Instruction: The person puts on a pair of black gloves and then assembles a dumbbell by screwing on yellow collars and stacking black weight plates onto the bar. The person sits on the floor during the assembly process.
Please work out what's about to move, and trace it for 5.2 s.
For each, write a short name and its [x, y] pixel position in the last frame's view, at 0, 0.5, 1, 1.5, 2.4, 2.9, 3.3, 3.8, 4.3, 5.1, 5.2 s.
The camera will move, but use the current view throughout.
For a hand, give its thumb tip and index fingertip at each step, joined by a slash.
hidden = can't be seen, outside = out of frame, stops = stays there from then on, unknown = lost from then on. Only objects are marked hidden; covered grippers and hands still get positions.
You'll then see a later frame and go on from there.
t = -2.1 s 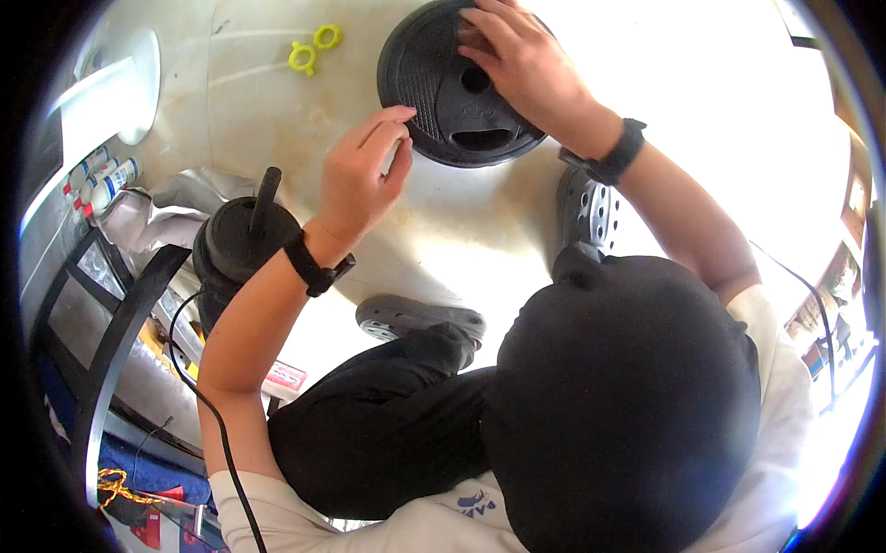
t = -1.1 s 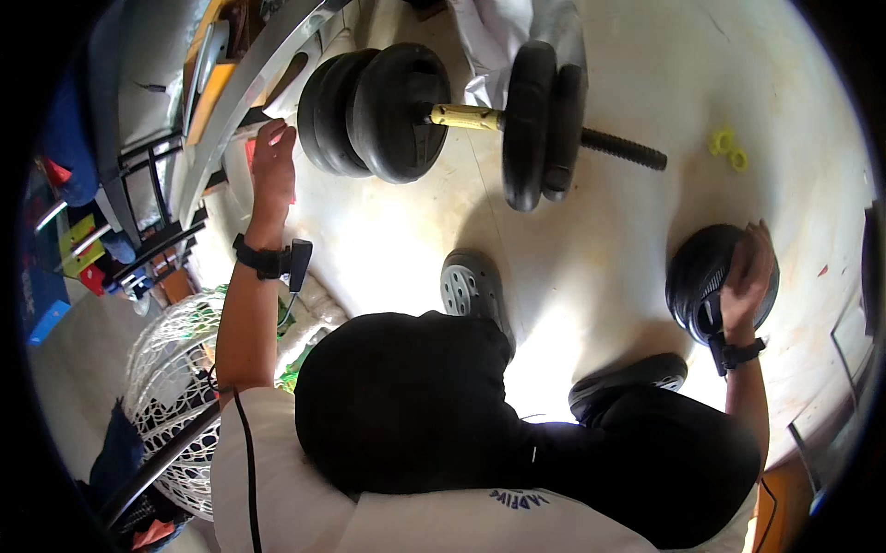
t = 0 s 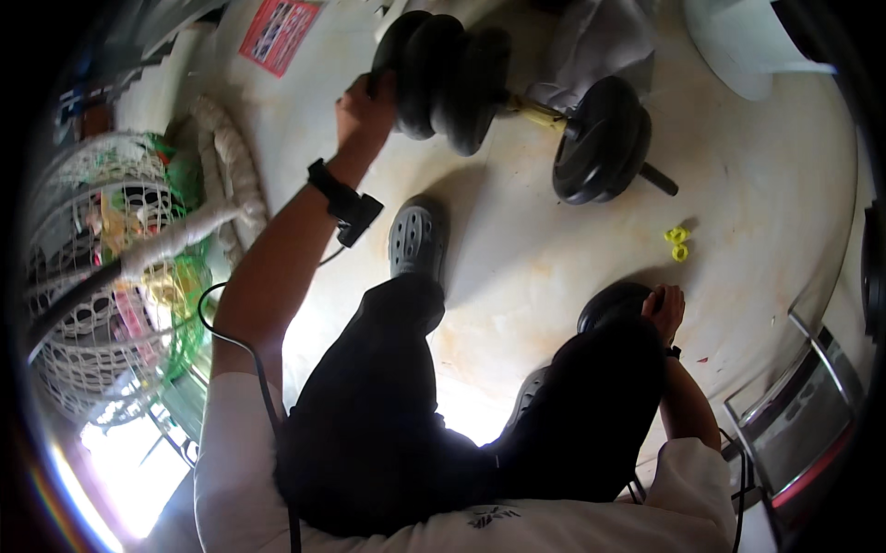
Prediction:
dumbbell with yellow handle and black plates: [526, 109] [532, 128] [536, 151] [546, 155] [535, 161] [542, 157] [541, 156] [539, 158] [535, 159] [539, 167] [541, 169]
yellow ring collar: hidden [385, 150] [406, 165] [413, 162] [409, 165] [413, 159] [416, 157] [417, 161] [416, 160] [422, 166] [421, 168]
black weight plate: [393, 58] [404, 178] stops
left hand: [390, 73]/[381, 84] [392, 187]/[392, 171] [402, 141]/[410, 167] [402, 152]/[411, 166] [397, 158]/[403, 147] [416, 181]/[409, 152] [405, 161]/[409, 155] [400, 156]/[409, 163] [395, 156]/[404, 146] [403, 169]/[407, 154] [404, 166]/[410, 156]
right hand: [654, 293]/[659, 294] [668, 281]/[671, 282] [674, 278]/[679, 276] stops

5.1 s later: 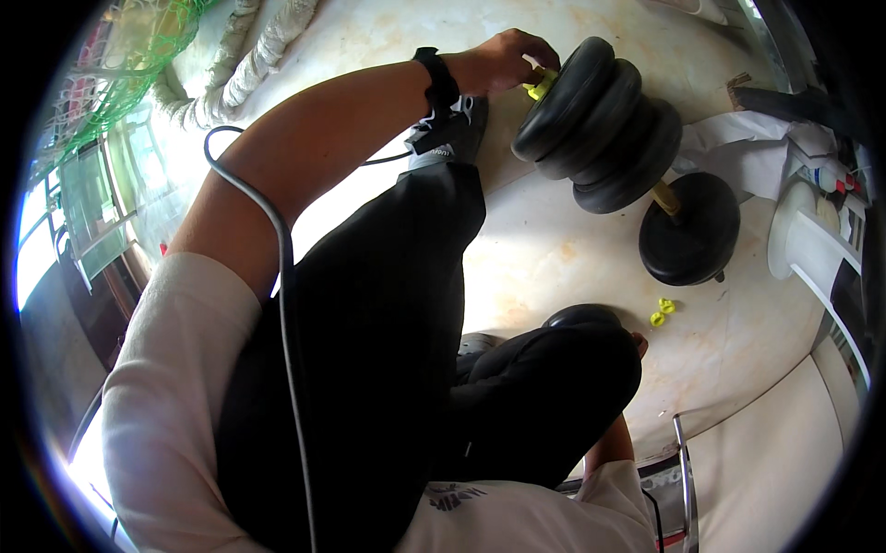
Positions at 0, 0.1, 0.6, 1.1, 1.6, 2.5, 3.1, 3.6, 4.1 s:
dumbbell with yellow handle and black plates: [658, 191] [656, 193] [660, 182] [666, 178] [667, 180] [666, 181] [663, 180] [656, 188] [624, 190]
yellow ring collar: [536, 84] [532, 86] [532, 73] [537, 63] [536, 65] [689, 27] stops
yellow winged collar: [547, 80] [547, 80] [547, 80] [547, 80] [547, 80] [545, 80] [534, 67] [566, 36] [637, 28]
left hand: [543, 76]/[557, 69] [548, 75]/[554, 73] [556, 59]/[548, 73] [541, 78]/[547, 73] [528, 71]/[565, 37] [552, 60]/[562, 61] [535, 46]/[536, 65] [527, 71]/[546, 52] [616, 36]/[635, 41]
right hand: [634, 332]/[633, 333] [633, 332]/[632, 333] [631, 333]/[629, 333] [630, 335]/[627, 336] [632, 334]/[629, 335] [631, 337]/[628, 337] [631, 335]/[628, 335] [621, 337]/[621, 338] [614, 344]/[613, 345]

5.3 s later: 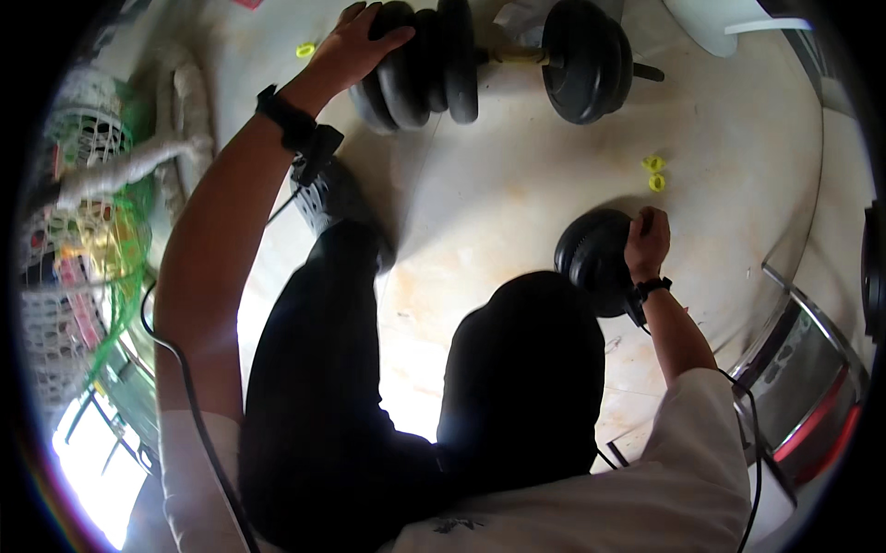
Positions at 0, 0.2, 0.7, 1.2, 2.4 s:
dumbbell with yellow handle and black plates: [505, 55] [513, 58] [528, 53] [551, 63] [542, 53]
black weight plate: [374, 76] [385, 70] [383, 55] [395, 56] [338, 159]
left hand: [403, 32]/outside [422, 41]/[389, 0] outside outside [288, 131]/[299, 127]
right hand: [640, 216]/[645, 211] [640, 214]/[645, 211] [645, 224]/[654, 217] [403, 113]/[399, 102] [364, 169]/[389, 143]

